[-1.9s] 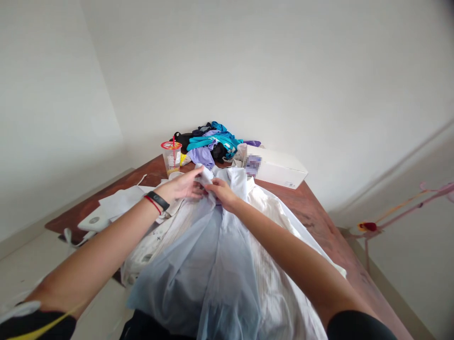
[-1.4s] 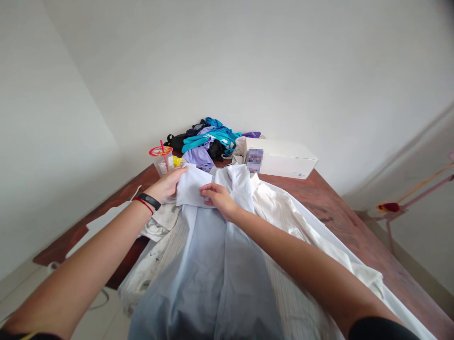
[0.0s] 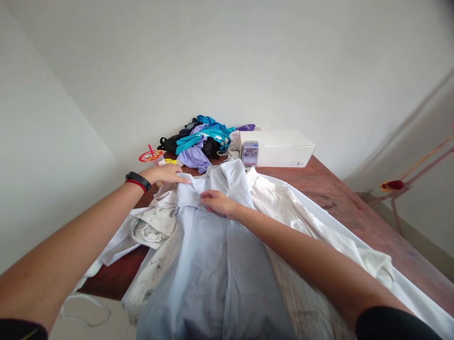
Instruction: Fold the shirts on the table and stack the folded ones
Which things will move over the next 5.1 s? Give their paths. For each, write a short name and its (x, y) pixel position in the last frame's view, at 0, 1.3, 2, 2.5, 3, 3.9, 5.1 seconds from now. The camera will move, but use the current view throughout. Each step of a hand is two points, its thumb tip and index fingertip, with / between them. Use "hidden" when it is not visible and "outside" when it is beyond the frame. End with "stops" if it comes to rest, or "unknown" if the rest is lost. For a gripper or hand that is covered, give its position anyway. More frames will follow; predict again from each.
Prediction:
light blue shirt: (214, 253) (219, 253) (237, 274) (239, 263) (239, 250) (234, 234) (233, 239)
left hand: (190, 179)/(183, 174) (236, 156)/(230, 155) outside unknown
right hand: (200, 202)/(198, 198) (221, 182)/(219, 176) (233, 177)/(232, 172) (242, 174)/(242, 174) (245, 169)/(243, 164) (238, 171)/(242, 167) (231, 176)/(241, 168)

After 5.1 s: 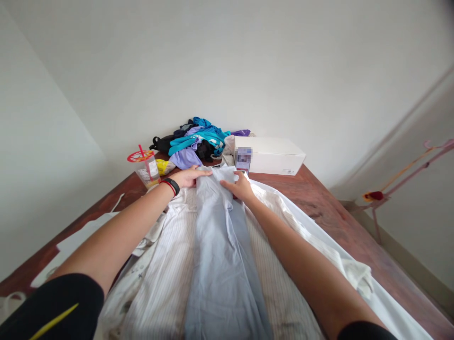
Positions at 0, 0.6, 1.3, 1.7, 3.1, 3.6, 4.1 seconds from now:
light blue shirt: (222, 246) (224, 266) (225, 281) (229, 290) (227, 311) (224, 325) outside
right hand: (223, 181)/(233, 173) (237, 284)/(229, 236) outside outside outside outside outside

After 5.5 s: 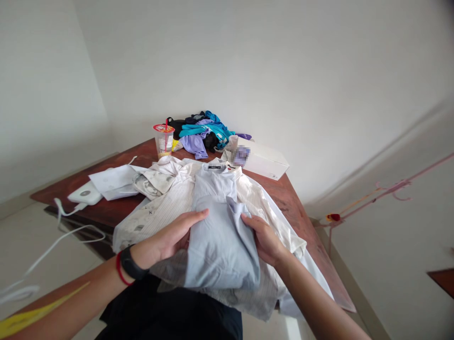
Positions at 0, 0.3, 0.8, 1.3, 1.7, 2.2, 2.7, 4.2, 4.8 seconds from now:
light blue shirt: (220, 231) (218, 229) (218, 230) (219, 229) (218, 230) (218, 235) (219, 235) (218, 212) (216, 213)
left hand: (210, 213)/(211, 222) (206, 219)/(205, 219) (203, 213)/(209, 204) (204, 204)/(205, 206) (207, 218)/(206, 212) (200, 228)/(200, 213) (181, 250)/(214, 243) (201, 213)/(193, 225) (199, 229)/(203, 221)
right hand: (240, 214)/(236, 222) (232, 212)/(231, 218) (230, 208)/(232, 214) (235, 202)/(238, 205) (230, 210)/(230, 211) (232, 223)/(232, 213) (238, 233)/(231, 223) (236, 218)/(240, 232) (236, 222)/(239, 209)

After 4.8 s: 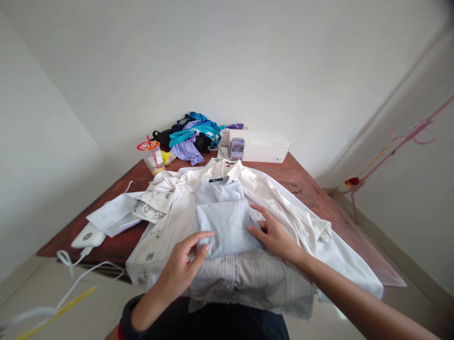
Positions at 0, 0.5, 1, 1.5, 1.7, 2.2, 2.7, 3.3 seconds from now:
light blue shirt: (223, 220) (225, 215) (224, 209) stops
left hand: (209, 245)/(213, 233) (212, 218)/(208, 199) (210, 205)/(202, 187) (209, 203)/(194, 185) (224, 200)/(221, 182) (226, 202)/(217, 191) (211, 200)/(206, 194) (206, 189)/(193, 185)
right hand: (248, 225)/(248, 208) (239, 201)/(242, 188) (238, 188)/(240, 183) (233, 193)/(233, 185) (222, 203)/(216, 186) (221, 204)/(221, 190) unknown

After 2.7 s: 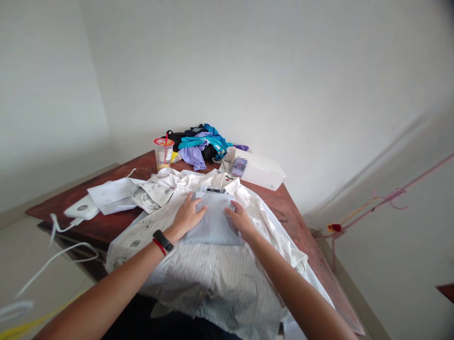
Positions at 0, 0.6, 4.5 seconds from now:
light blue shirt: (213, 217) (217, 216) (282, 207)
left hand: (206, 205)/(202, 199) (205, 194)/(193, 187) (219, 192)/(221, 195)

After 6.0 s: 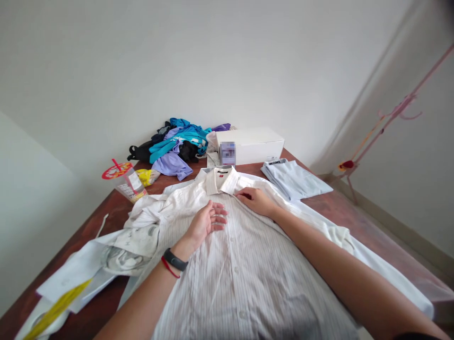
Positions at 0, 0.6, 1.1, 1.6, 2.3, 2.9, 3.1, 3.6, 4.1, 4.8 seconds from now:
left hand: (214, 200)/(223, 208) (235, 217)/(237, 221) (238, 222)/(240, 223) (235, 217)/(237, 220) (235, 215)/(236, 219) (233, 219)/(236, 224) (233, 220)/(236, 225) (232, 223)/(235, 229) unknown

